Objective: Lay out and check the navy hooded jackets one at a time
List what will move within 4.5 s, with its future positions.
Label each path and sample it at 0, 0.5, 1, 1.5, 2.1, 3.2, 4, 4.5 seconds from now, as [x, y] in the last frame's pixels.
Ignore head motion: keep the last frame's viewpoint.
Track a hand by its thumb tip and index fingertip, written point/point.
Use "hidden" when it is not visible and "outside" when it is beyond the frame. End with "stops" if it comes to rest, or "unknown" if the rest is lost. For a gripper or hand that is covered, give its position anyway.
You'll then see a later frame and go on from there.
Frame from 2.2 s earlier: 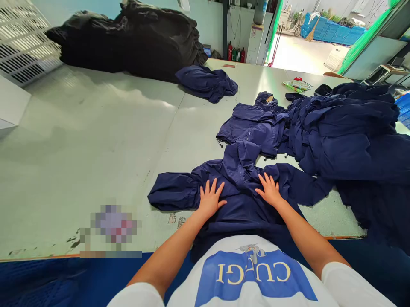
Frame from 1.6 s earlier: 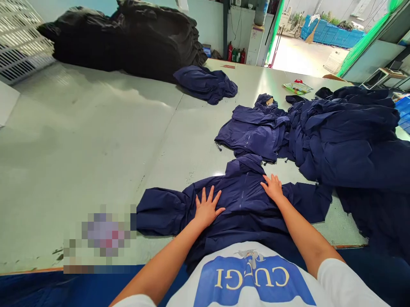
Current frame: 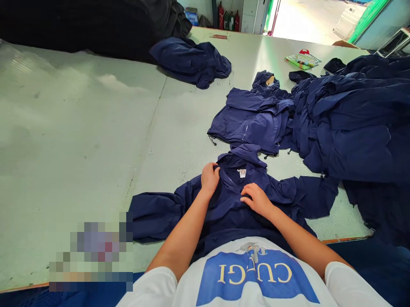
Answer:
navy hooded jacket: [236, 209] [239, 209] [239, 208] [239, 208] [243, 211] [241, 198] [237, 189] [242, 192]
left hand: [218, 166]/[219, 163] [229, 182]/[232, 175] [226, 183]/[227, 176] [225, 184]/[227, 179] [242, 207]/[232, 185] [244, 214]/[242, 218] [213, 163]/[204, 147] [223, 197]/[221, 182]
right hand: [241, 197]/[240, 197] [252, 181]/[247, 177] [249, 179]/[247, 177] [241, 176]/[244, 179] [243, 203]/[245, 203] [249, 166]/[247, 169] [262, 155]/[270, 137] [253, 190]/[253, 178]

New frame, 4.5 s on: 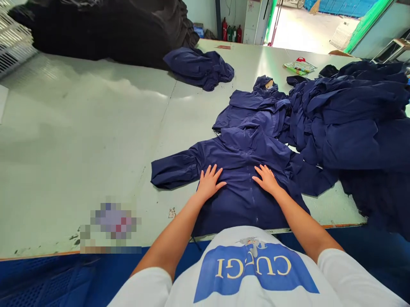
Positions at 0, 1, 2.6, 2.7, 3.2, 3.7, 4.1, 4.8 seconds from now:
navy hooded jacket: [243, 181] [246, 184] [243, 183] [239, 179] [242, 183] [370, 144] [355, 128] [335, 131]
left hand: [226, 185]/[224, 171] [193, 175]/[187, 168] [221, 184]/[223, 175] [214, 181]/[210, 168] [227, 177]/[227, 176] [350, 141]/[339, 133] [374, 99]/[371, 80] [271, 136]/[275, 125]
right hand: [253, 179]/[254, 168] [299, 162]/[293, 162] [277, 170]/[277, 165] [263, 177]/[272, 166] [269, 181]/[266, 175] outside outside [351, 117]/[359, 107]

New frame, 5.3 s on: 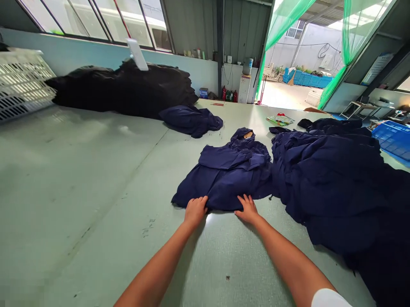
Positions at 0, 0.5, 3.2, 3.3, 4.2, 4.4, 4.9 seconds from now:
navy hooded jacket: [227, 175] [181, 201] [186, 290] [194, 280] [166, 306] outside [189, 275]
left hand: [205, 208]/[208, 201] [154, 262]/[157, 248] [163, 220]/[173, 212] [172, 215]/[179, 208] [163, 260]/[163, 236] [162, 263]/[170, 255] [167, 232]/[169, 211]
right hand: [236, 212]/[238, 196] [211, 238]/[202, 226] [253, 237]/[257, 229] unknown

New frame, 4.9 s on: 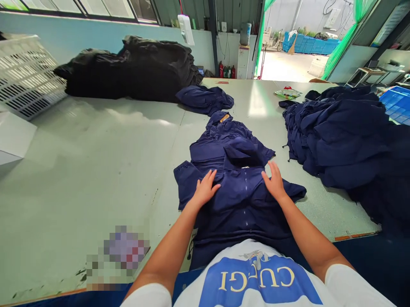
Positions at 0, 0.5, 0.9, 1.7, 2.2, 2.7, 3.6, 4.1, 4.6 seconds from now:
navy hooded jacket: [240, 205] [240, 208] [239, 207] [235, 208] [235, 207] [234, 211] stops
left hand: [218, 182]/[214, 169] [187, 190]/[187, 191] [233, 194]/[233, 182] [233, 175]/[237, 174] [233, 172]/[234, 173] [225, 174]/[228, 168] [237, 192]/[234, 177] [226, 190]/[228, 177] [231, 190]/[233, 178]
right hand: [264, 173]/[269, 163] [287, 200]/[286, 196] [250, 203]/[248, 190] [238, 179]/[236, 174] [241, 177]/[237, 179] [236, 194]/[234, 195] [239, 185]/[235, 178] [240, 185]/[237, 180] [237, 189]/[239, 185]

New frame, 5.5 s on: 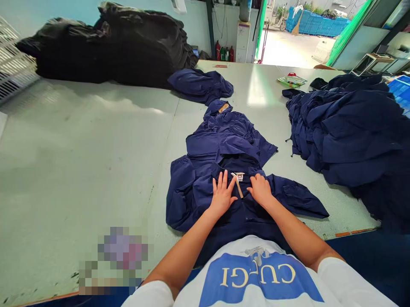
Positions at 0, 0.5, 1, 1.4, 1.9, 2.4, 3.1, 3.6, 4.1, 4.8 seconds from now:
navy hooded jacket: [240, 211] [242, 211] [240, 205] [240, 204] [241, 200] [239, 206] [240, 205] [235, 203] [235, 203] [237, 206]
left hand: [235, 196]/[237, 178] [235, 210]/[238, 189] [239, 218]/[236, 194] [240, 222]/[238, 196] [236, 227]/[243, 205] [196, 189]/[193, 179] [187, 184]/[183, 178] [179, 179]/[180, 179] unknown
right hand: [247, 189]/[250, 181] [252, 175]/[250, 170] [242, 211]/[245, 206] [241, 215]/[247, 218] [247, 160]/[245, 165] [277, 191]/[281, 186] [296, 179]/[297, 182] [236, 223]/[230, 209] [251, 211]/[247, 206] [265, 205]/[279, 191]

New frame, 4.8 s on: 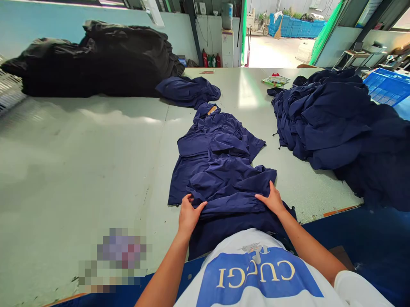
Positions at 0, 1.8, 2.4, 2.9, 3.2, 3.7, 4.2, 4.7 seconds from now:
navy hooded jacket: [232, 200] [342, 127] [318, 125] [323, 125] stops
navy hooded jacket: [217, 143] [217, 143] [217, 143] [217, 143] [217, 143] [217, 143] [207, 158] [208, 164]
left hand: [203, 200]/[191, 194] [377, 139]/[377, 125] [350, 133]/[351, 124] [309, 158]/[311, 152] [266, 170]/[263, 164] [222, 181]/[221, 176] [219, 179]/[216, 172] [216, 177]/[214, 172]
right hand: [256, 196]/[269, 182] [379, 128]/[381, 124] [362, 123]/[365, 121] unknown

